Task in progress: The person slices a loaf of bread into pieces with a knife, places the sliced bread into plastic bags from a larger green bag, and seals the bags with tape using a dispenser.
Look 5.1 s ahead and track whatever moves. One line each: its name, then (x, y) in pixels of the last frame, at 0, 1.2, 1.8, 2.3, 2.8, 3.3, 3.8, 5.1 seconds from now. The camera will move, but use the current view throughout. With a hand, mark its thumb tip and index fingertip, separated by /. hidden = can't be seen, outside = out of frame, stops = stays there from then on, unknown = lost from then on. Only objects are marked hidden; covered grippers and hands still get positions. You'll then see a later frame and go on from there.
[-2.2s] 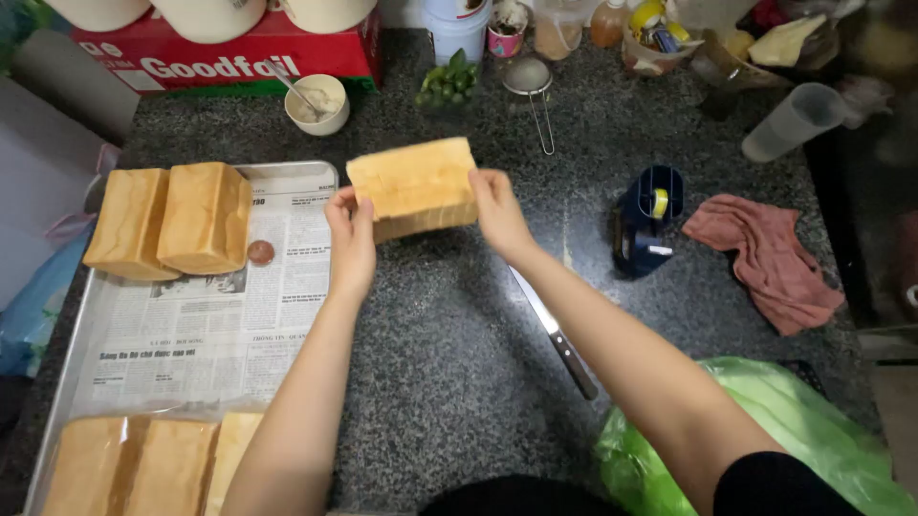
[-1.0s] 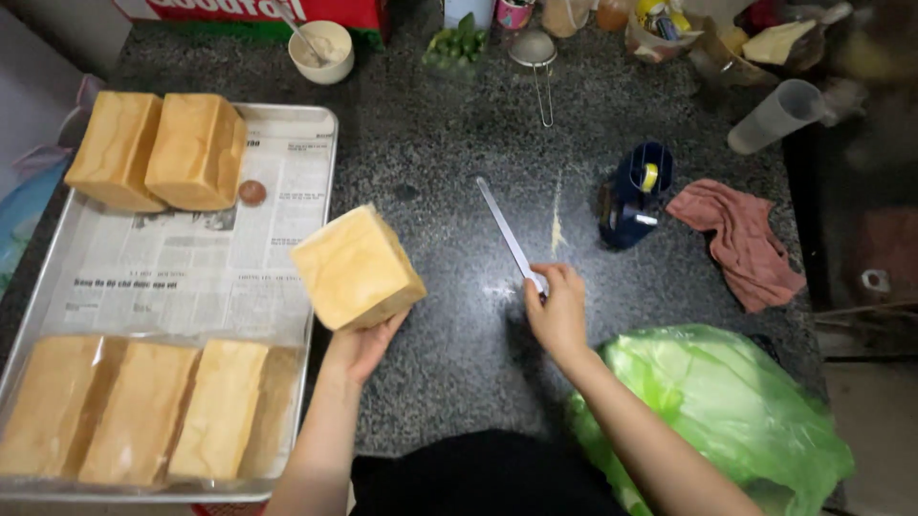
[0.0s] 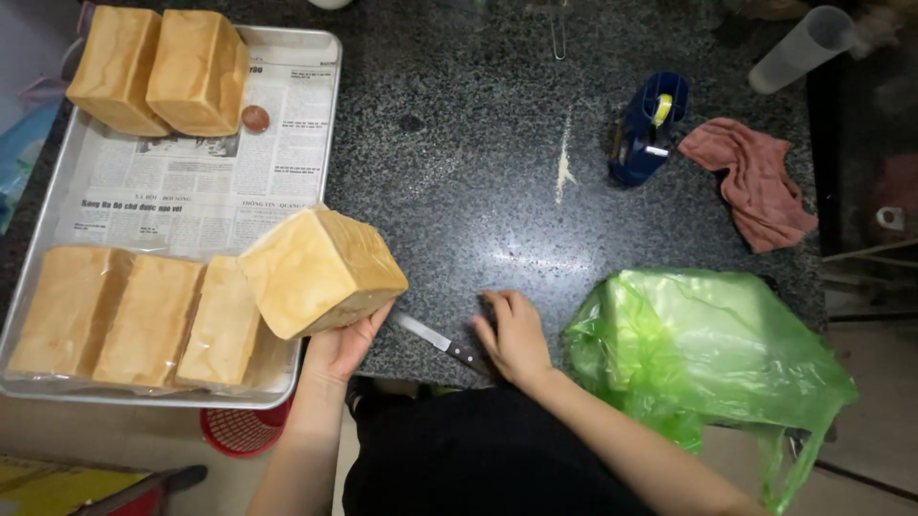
loaf of bread: (323, 272) (302, 290) (287, 278) (307, 238) (387, 227) (410, 228) (452, 216) (474, 219)
bread knife with wooden handle: (443, 344) (551, 215) (395, 219) (501, 135) (500, 215) (552, 229) stops
left hand: (330, 280)/(357, 260) (313, 293)/(340, 268) (294, 288)/(318, 264) (310, 258)/(337, 240) (374, 250)/(401, 240) (398, 258)/(420, 246) (422, 246)/(431, 238) (684, 406)/(712, 366)
right hand: (475, 320)/(487, 293) (559, 233)/(560, 228) (413, 235)/(410, 232) (505, 158)/(506, 156) (512, 239)/(512, 235) (500, 222)/(504, 220) (489, 203)/(456, 204) (722, 365)/(723, 360)

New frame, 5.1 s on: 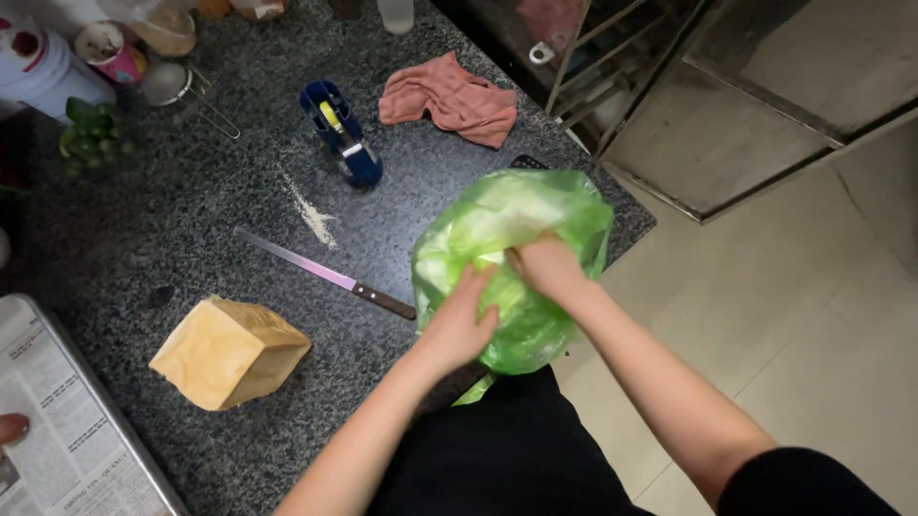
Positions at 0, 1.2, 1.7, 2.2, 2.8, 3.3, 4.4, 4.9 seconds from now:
large green plastic bag: (512, 265) (464, 263) stops
clear plastic bag: hidden (348, 219) (211, 337) (117, 375) (340, 399) (275, 359) (264, 343) (263, 344)
left hand: (495, 310)/(489, 264) (287, 200)/(298, 177) (91, 359)/(98, 337) outside/(24, 368) (152, 371)/(202, 351) (167, 362)/(178, 356) (147, 337)/(169, 334) (145, 335)/(165, 331)
right hand: (508, 252)/(510, 246) (369, 218)/(377, 172) (214, 270)/(204, 268) (143, 295)/(165, 302) (265, 240)/(259, 258) (231, 275)/(232, 278) (223, 269)/(217, 279) (218, 277)/(214, 288)

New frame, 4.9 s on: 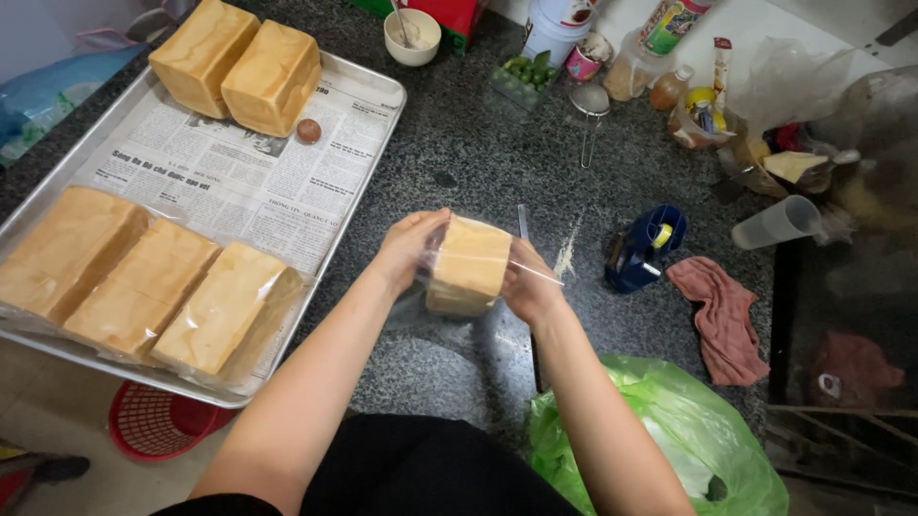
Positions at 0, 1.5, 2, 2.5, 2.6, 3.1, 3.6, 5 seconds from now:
clear plastic bag: (470, 294) (533, 201) (528, 285) (470, 320) (466, 318) (471, 308) (491, 275) (461, 271)
left hand: (445, 209)/(447, 217) (430, 259)/(439, 264) (427, 266)/(437, 266) (432, 236)/(446, 239) (438, 248)/(446, 240) (439, 265)/(421, 257) (494, 241)/(487, 233) (412, 269)/(408, 269)
right hand: (510, 234)/(497, 234) (514, 260)/(506, 260) (502, 272)/(511, 254) (512, 250)/(487, 245) (519, 255)/(490, 252) (503, 275)/(493, 268) (482, 276)/(480, 267) (488, 276)/(488, 287)

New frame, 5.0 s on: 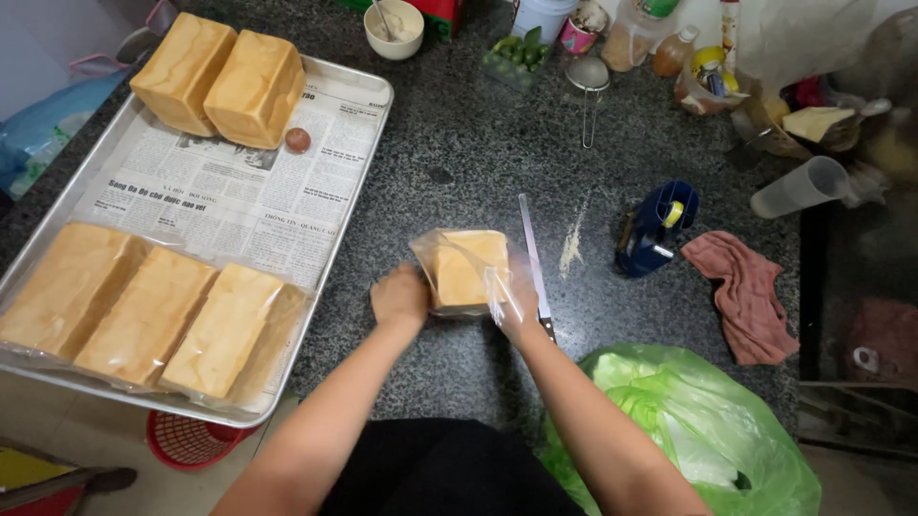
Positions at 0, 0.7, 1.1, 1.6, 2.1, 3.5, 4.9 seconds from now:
loaf of bread: (469, 271) (456, 231) (455, 227) (477, 264) (491, 212) (451, 283) (409, 258)
clear plastic bag: (462, 272) (450, 202) (446, 202) (467, 267) (497, 214) (444, 263) (406, 255)
left hand: (410, 275)/(407, 274) (426, 244)/(443, 250) (433, 283)/(428, 276) (424, 196)/(416, 222) (428, 173)/(417, 199) (465, 287)/(441, 286) (345, 161)/(341, 174)
right hand: (490, 275)/(491, 285) (509, 243)/(484, 254) (484, 276)/(484, 267) (540, 198)/(545, 217) (590, 195)/(602, 221) (477, 342)/(480, 315) (500, 328)/(497, 329)

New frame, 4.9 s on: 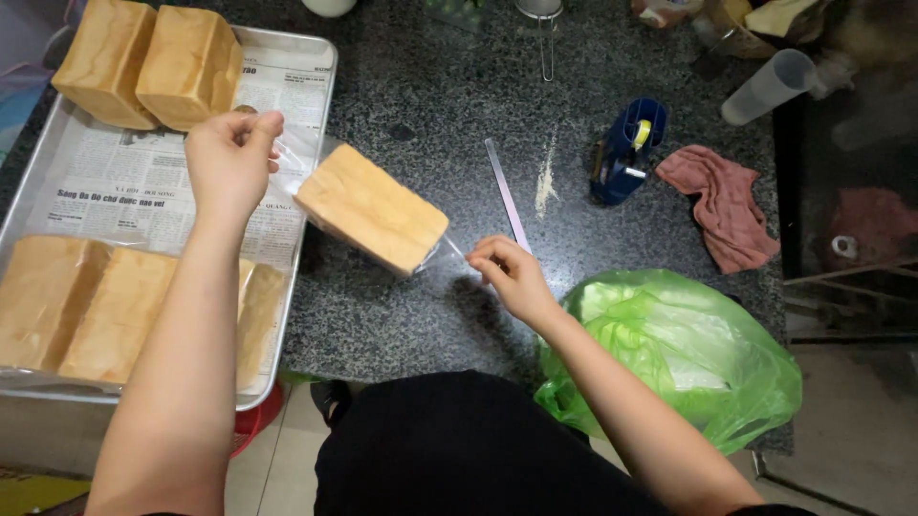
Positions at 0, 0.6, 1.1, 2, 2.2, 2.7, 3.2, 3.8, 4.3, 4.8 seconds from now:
loaf of bread: (372, 209) (412, 211) (401, 227) (419, 240) (420, 236) (410, 231) (410, 233) (417, 238) (416, 238) (424, 254)
clear plastic bag: (364, 204) (411, 204) (396, 209) (417, 221) (414, 210) (405, 208) (404, 213) (413, 222) (411, 226) (419, 251)
left hand: (279, 115)/(280, 130) (389, 263)/(397, 259) (347, 262)/(356, 223) (406, 254)/(348, 223) (398, 244)/(361, 217) (398, 247)/(357, 211) (407, 268)/(388, 222) (416, 290)/(423, 248) stops
right hand: (474, 261)/(471, 264) (491, 259)/(491, 253) (450, 208)/(426, 171) (450, 244)/(484, 198) (437, 230)/(459, 192) (424, 255)/(426, 210) (420, 264)/(413, 216) (408, 199)/(386, 140) (419, 147)/(417, 124) (398, 230)/(381, 219)

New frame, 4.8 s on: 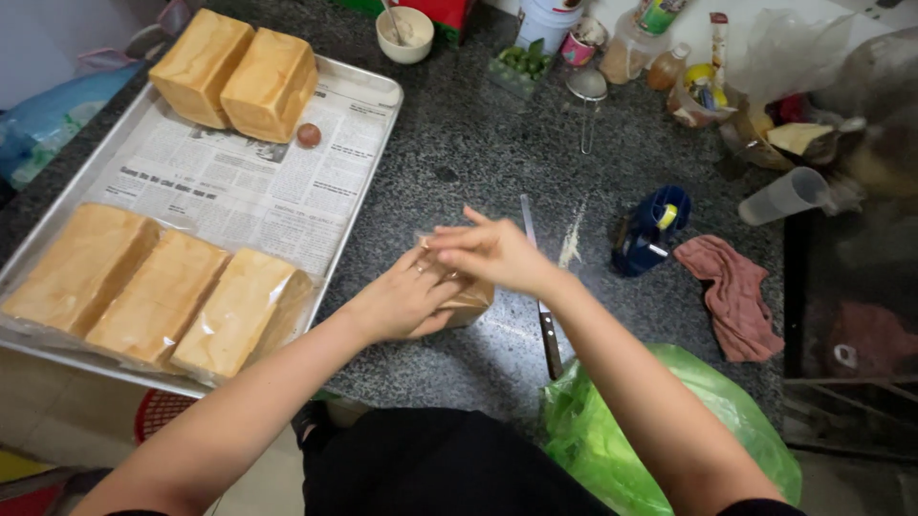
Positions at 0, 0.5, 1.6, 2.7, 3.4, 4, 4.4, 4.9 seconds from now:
loaf of bread: (462, 291) (465, 273) (465, 275) (462, 281) (459, 268) stops
clear plastic bag: (459, 287) (465, 272) (466, 274) (463, 280) (459, 267) stops
piece of clear tape: hidden hidden hidden (611, 290) (489, 281) (489, 310) (489, 304) hidden
left hand: (448, 319)/(464, 280) (448, 314)/(469, 264) (462, 310)/(471, 274) (456, 313)/(470, 272) (456, 316)/(447, 263) (458, 313)/(461, 274) (463, 300)/(456, 270) (471, 297)/(462, 197)
right hand: (446, 264)/(430, 251) (498, 319)/(490, 294) (662, 265)/(652, 269) (619, 286)/(608, 288) (482, 290)/(508, 258) (480, 314)/(494, 306) (486, 305)/(495, 296) (517, 294)/(519, 286)

